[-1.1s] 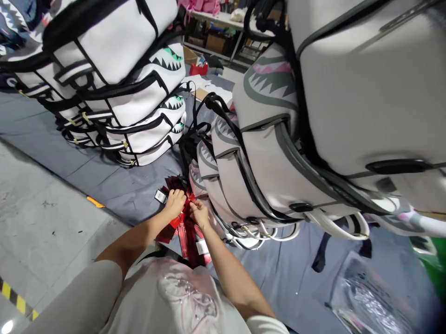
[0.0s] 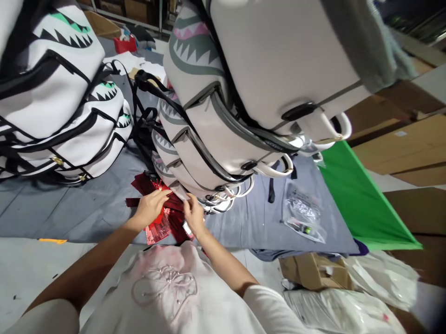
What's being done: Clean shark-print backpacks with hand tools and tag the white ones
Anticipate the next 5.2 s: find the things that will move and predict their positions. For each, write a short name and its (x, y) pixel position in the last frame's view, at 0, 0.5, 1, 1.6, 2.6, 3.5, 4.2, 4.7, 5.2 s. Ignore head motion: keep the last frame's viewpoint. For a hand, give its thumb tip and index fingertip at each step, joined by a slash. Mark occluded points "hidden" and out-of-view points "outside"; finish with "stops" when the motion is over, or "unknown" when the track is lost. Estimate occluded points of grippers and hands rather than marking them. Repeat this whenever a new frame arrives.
red and black hang tag set: (175, 212) (191, 224) (196, 224) (198, 216) (196, 227) (195, 229) stops
left hand: (166, 197)/(170, 194) (194, 199)/(198, 200) (210, 206)/(212, 205) (203, 204)/(204, 204) (207, 209)/(208, 211) (207, 211)/(209, 213) (210, 210)/(210, 212) (209, 209)/(210, 207) (210, 209)/(210, 207)
right hand: (185, 201)/(184, 194) (215, 206)/(213, 200) (230, 203)/(226, 205) (228, 200)/(225, 202) (212, 210)/(210, 213) (212, 211)/(211, 214) (214, 208)/(215, 213) stops

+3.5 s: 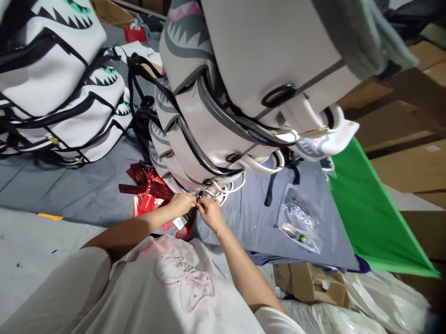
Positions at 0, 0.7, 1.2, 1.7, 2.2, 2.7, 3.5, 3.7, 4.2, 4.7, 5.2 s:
red and black hang tag set: (182, 221) (177, 225) (173, 225) (176, 224) (176, 225) (174, 226) (170, 224) (175, 206) (176, 209) stops
red and black hang tag set: hidden hidden hidden hidden hidden hidden hidden hidden (157, 207) (160, 214) (161, 217)
left hand: (194, 204)/(196, 206) (197, 204)/(197, 206) (197, 202)/(198, 201) (197, 202)/(198, 201) (196, 203)/(197, 201) (195, 203)/(197, 201) (192, 202)/(194, 200) (152, 187)/(154, 184) (151, 182)/(150, 180) (151, 177)/(147, 176) (151, 180)/(147, 172)
right hand: (199, 205)/(197, 207) (201, 201)/(202, 206) (199, 200)/(200, 204) (200, 200)/(200, 205) (199, 201)/(200, 206) (198, 201)/(198, 205) (196, 200)/(195, 203) (188, 201)/(185, 196) (152, 185)/(150, 187) (158, 190)/(157, 190) (164, 194)/(162, 194)

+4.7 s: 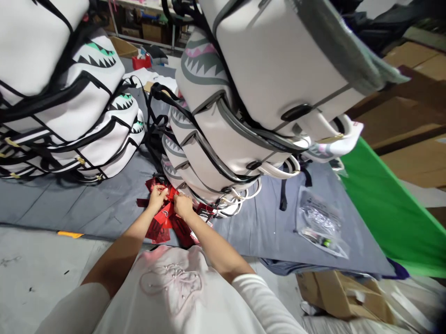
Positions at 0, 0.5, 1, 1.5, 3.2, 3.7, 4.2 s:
red and black hang tag set: (180, 225) (181, 228) (178, 224) (173, 202) (173, 222) (179, 222) (187, 224)
left hand: (169, 189)/(165, 188) (168, 192)/(164, 185) (165, 196)/(159, 178) (159, 193)/(151, 178) (160, 216)/(163, 210) (162, 203)/(161, 205) (162, 203)/(162, 198)
right hand: (176, 202)/(174, 201) (182, 205)/(179, 205) (177, 200)/(173, 203) (178, 196)/(177, 200) (162, 206)/(164, 211) (173, 208)/(174, 211) (191, 207)/(190, 213)

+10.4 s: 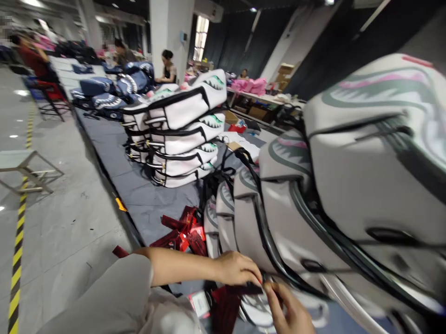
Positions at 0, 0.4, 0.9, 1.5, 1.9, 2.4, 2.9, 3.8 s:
red and black hang tag set: (201, 304) (212, 300) (216, 300) (220, 303) (221, 305) (222, 304) (225, 305) (232, 314)

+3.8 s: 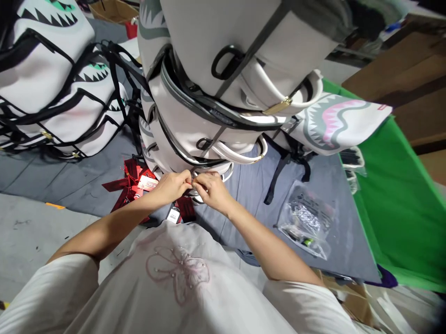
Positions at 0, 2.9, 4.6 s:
red and black hang tag set: (173, 215) (167, 215) (166, 209)
left hand: (187, 183)/(188, 183) (189, 188)/(191, 183) (128, 174)/(127, 175)
right hand: (193, 182)/(193, 188) (193, 187)/(197, 186) (134, 183)/(132, 186)

